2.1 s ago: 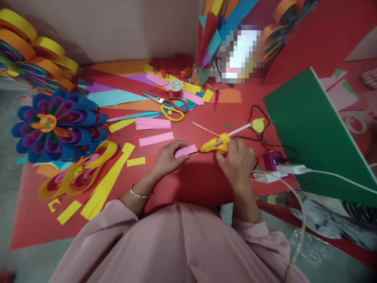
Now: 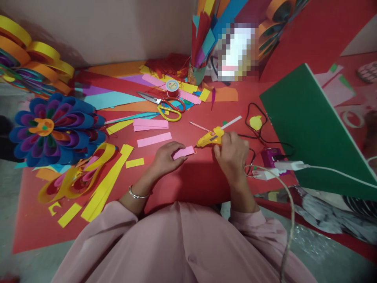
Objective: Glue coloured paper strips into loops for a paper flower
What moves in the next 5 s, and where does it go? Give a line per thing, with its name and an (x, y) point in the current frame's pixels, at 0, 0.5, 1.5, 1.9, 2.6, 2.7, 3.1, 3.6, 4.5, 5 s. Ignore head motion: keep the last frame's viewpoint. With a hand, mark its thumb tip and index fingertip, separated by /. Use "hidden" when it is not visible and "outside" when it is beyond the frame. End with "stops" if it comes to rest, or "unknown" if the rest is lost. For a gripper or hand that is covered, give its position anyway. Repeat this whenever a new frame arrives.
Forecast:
yellow hot glue gun: (212, 138) (213, 138) (219, 129) stops
left hand: (186, 157)/(185, 150) (186, 157)/(185, 150) (188, 157)/(187, 150) (189, 157)/(189, 150) (180, 159)/(181, 152) (178, 157)/(178, 150) (178, 155)/(177, 148) (180, 154)/(178, 148) (175, 160)/(170, 148) (169, 156)/(166, 150)
right hand: (217, 144)/(220, 138) (218, 143)/(221, 137) (216, 143)/(216, 136) (211, 153)/(206, 147) (196, 159)/(197, 148) (200, 156)/(201, 146) (206, 151)/(204, 146) (204, 151)/(201, 148) (200, 155)/(196, 149) (193, 160)/(188, 151)

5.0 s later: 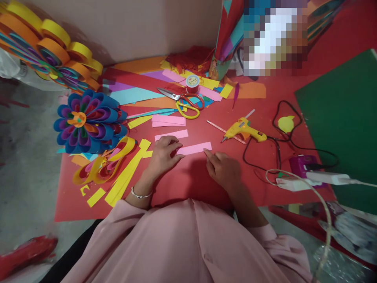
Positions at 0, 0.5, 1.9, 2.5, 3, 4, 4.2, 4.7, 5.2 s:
left hand: (185, 154)/(183, 147) (184, 152)/(182, 147) (184, 151)/(183, 146) (177, 161)/(178, 151) stops
right hand: (209, 160)/(204, 150) (209, 159)/(204, 149) (208, 159)/(204, 149) (204, 159)/(199, 149) (202, 160)/(197, 148) (202, 159)/(197, 149) (201, 160)/(196, 148) (202, 159)/(197, 148) (208, 154)/(209, 145)

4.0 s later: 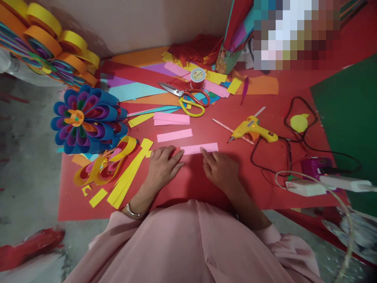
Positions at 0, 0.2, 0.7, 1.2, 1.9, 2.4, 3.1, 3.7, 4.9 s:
pink paper strip: (199, 149) (199, 149) (199, 149) (198, 149) (198, 149) (197, 149) (199, 149) (200, 154) (209, 160)
left hand: (182, 163)/(183, 151) (183, 163)/(183, 151) (183, 162)/(183, 151) (183, 161)/(182, 151) (182, 161)/(182, 150) (182, 161)/(182, 150) (182, 161)/(182, 150) (189, 162)/(189, 156) (207, 165)/(204, 162)
right hand: (206, 160)/(201, 149) (206, 161)/(201, 148) (207, 160)/(201, 148) (214, 155)/(215, 145) (215, 155)/(215, 144) (215, 153)/(215, 143) (217, 157)/(216, 147) (223, 157)/(218, 150) (221, 153)/(222, 156)

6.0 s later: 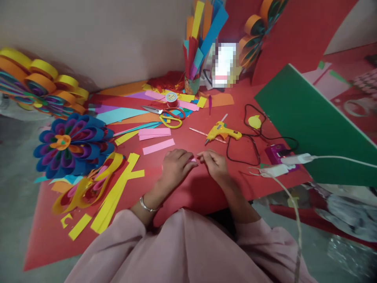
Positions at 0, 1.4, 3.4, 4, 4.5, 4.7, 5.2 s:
pink paper strip: (194, 160) (180, 166) stops
left hand: (197, 162)/(192, 157) (161, 148)/(159, 148) unknown
right hand: (204, 153)/(197, 158) (195, 166)/(192, 169) (196, 171)/(195, 158) (194, 171)/(196, 158) (191, 174)/(193, 158) stops

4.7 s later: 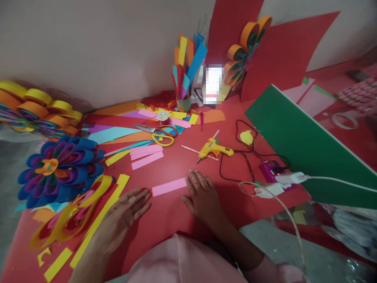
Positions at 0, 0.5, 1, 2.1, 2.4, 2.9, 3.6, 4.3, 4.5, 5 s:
yellow hot glue gun: (211, 147) (211, 147) (211, 147) (211, 147) (211, 148) (211, 148) (199, 159) (200, 156) (200, 158) (198, 160)
pink paper strip: (169, 187) (169, 187) (174, 185) (180, 182) stops
left hand: (135, 196)/(141, 191) (147, 198)/(148, 187) (168, 190)/(164, 178) (179, 187)/(179, 180) stops
right hand: (182, 195)/(185, 177) (181, 195)/(185, 177) (181, 195)/(185, 177) (201, 175)/(204, 158) (213, 154)/(221, 147) (211, 156)/(216, 149) (205, 164)/(205, 155) (206, 161)/(206, 152) (206, 162)/(205, 153) (204, 164)/(203, 154)

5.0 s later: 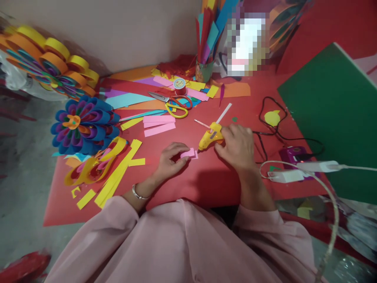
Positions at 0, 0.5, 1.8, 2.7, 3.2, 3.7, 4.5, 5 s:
yellow hot glue gun: (212, 135) (209, 138) (210, 136) (211, 135) (220, 127) stops
right hand: (218, 140)/(218, 130) (216, 142)/(214, 132) (217, 139)/(214, 129) (218, 138)/(216, 127) (222, 135)/(227, 118) (225, 131)/(226, 118) (207, 150)/(200, 147) (203, 163)/(198, 157)

